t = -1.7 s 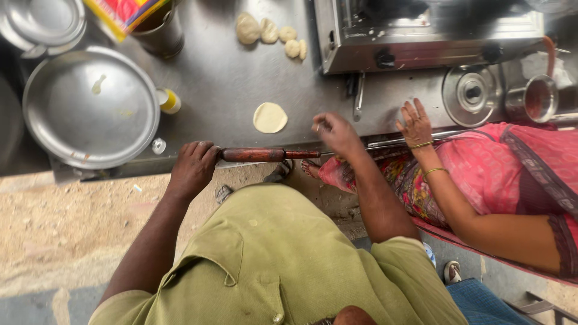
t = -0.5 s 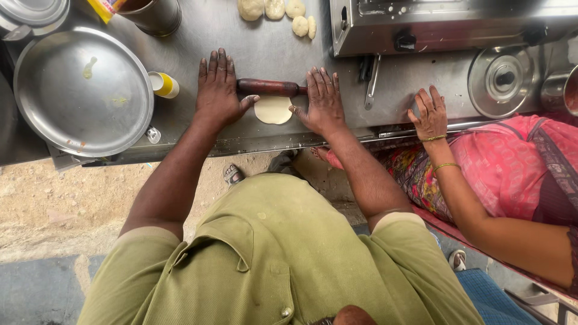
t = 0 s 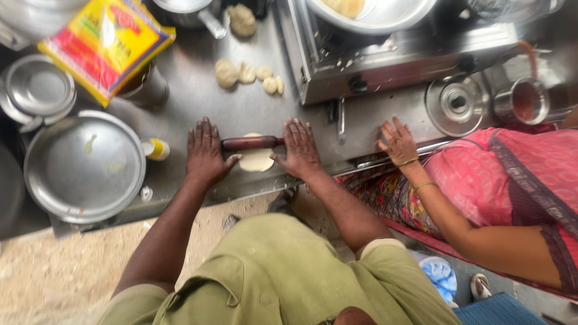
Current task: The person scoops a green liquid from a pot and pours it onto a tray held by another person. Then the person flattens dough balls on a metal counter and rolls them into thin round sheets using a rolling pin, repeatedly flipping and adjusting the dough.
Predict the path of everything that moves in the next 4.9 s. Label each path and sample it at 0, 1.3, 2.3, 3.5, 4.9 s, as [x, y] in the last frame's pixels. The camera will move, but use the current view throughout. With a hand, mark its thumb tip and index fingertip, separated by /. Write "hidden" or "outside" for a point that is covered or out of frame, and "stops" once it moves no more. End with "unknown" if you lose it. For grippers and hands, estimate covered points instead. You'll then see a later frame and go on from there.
dark red wooden rolling pin: [249, 143] [233, 209] [253, 186] [260, 140] [250, 128]
flat round dough sheet: [255, 155] [257, 154] [259, 144] stops
left hand: [241, 155]/[212, 122] [202, 226]/[200, 215] [216, 194]/[219, 181] [228, 155]/[226, 140] [221, 122]/[214, 102]
right hand: [270, 157]/[286, 122] [252, 140]/[254, 130] [304, 174]/[302, 159] [293, 143]/[289, 131] [276, 131]/[280, 110]

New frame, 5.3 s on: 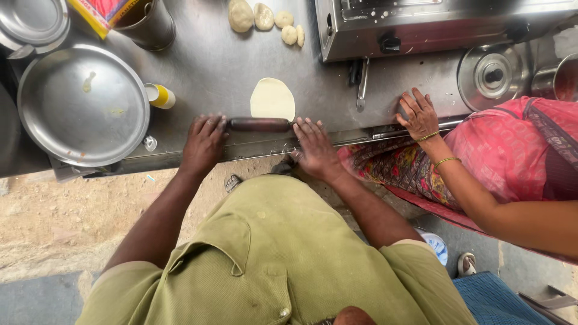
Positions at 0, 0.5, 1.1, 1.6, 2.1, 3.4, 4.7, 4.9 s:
dark red wooden rolling pin: [259, 125] [253, 157] [250, 169] [256, 171] [260, 116] [264, 121] [255, 82] [250, 114]
flat round dough sheet: [273, 101] [272, 104] [269, 118] [266, 99] stops
left hand: [226, 133]/[225, 115] [218, 166]/[219, 151] [217, 180]/[215, 167] [223, 177]/[224, 165] [219, 119]/[226, 108] [230, 128]/[232, 112] [223, 70]/[213, 46] [216, 111]/[212, 92]
right hand: [291, 153]/[297, 123] [266, 79]/[264, 77] [268, 114]/[268, 107] [305, 105]/[301, 101] [299, 126]/[299, 111] [302, 120]/[299, 103] [282, 94]/[290, 68] [285, 134]/[286, 111]

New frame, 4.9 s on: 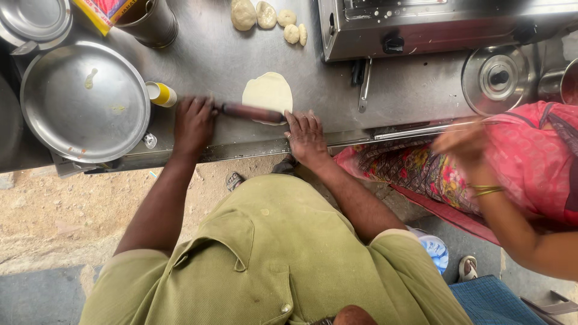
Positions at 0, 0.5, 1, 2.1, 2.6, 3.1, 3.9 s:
dark red wooden rolling pin: [252, 113] [275, 81] [270, 111] [255, 115] [248, 151] [229, 171] [233, 170]
flat round dough sheet: [267, 97] [267, 97] [267, 97] [267, 97] [267, 98] [268, 100] [308, 163]
left hand: [218, 109]/[214, 90] [248, 73]/[242, 48] [232, 103]/[238, 91] [219, 106]/[214, 86] [210, 153]/[213, 143] [197, 178]/[195, 168] [201, 171]/[199, 161]
right hand: [287, 133]/[288, 110] [306, 94]/[315, 71] [301, 129]/[302, 113] [283, 156]/[287, 128] [274, 71]/[269, 63] [268, 68]/[268, 67] [306, 145]/[306, 142]

